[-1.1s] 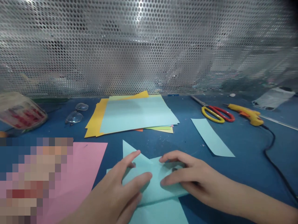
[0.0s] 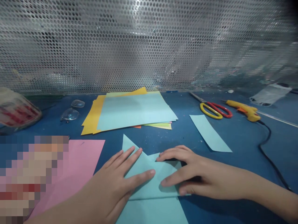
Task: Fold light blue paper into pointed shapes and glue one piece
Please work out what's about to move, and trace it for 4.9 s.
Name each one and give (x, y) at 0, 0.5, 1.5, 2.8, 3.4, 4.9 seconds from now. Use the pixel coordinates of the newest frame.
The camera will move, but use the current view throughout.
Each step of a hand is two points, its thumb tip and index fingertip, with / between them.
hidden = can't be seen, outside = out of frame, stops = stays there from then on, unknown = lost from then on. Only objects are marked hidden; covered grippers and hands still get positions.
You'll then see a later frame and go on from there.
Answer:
light blue folded paper: (151, 179) (152, 179) (151, 178) (147, 178) (147, 179) (142, 177)
left hand: (126, 184)/(154, 174) (135, 190)/(152, 172) (136, 194)/(151, 174) (136, 197)/(151, 175) (135, 196)/(151, 175) unknown
right hand: (178, 196)/(162, 190) (172, 187)/(159, 170) (176, 170)/(164, 193) (180, 192)/(162, 202) (181, 191)/(163, 203) (176, 195)/(150, 202)

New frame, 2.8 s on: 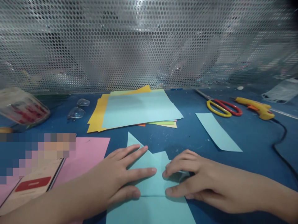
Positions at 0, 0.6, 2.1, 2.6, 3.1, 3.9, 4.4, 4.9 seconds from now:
right hand: (187, 190)/(168, 200) (188, 189)/(170, 201) (183, 194)/(156, 200) (183, 191)/(156, 198) (185, 192)/(157, 201) (187, 198)/(157, 199) (188, 194)/(154, 196) (173, 206)/(149, 199)

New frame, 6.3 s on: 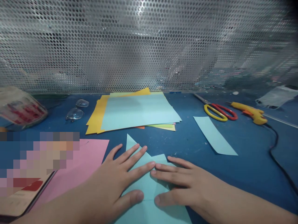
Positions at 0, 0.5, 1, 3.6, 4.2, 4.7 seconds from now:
light blue folded paper: (148, 179) (151, 180) (152, 179) (159, 169) (159, 180) (148, 179)
left hand: (145, 201)/(154, 164) (143, 198)/(157, 170) (132, 202)/(150, 171) unknown
right hand: (180, 191)/(155, 203) (196, 192)/(177, 204) (201, 190)/(196, 207) (188, 172)/(183, 187) (177, 185)/(173, 201) (158, 200)/(153, 209)

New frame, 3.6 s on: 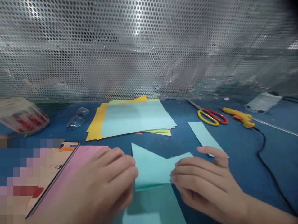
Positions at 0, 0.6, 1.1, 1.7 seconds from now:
light blue folded paper: (154, 170) (154, 181) (145, 182) (144, 184)
right hand: (179, 172)/(175, 185) (170, 185)/(167, 199) (154, 199)/(150, 208) (160, 196)/(156, 210)

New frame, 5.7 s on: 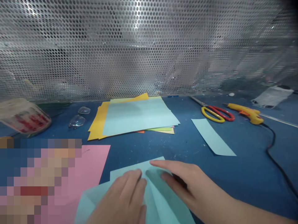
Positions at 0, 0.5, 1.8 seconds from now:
light blue folded paper: (151, 196) (149, 190) (155, 191)
left hand: (137, 201)/(145, 178) (136, 175)/(148, 182) unknown
right hand: (164, 174)/(148, 166) (159, 189)/(156, 181) (175, 171)/(166, 182)

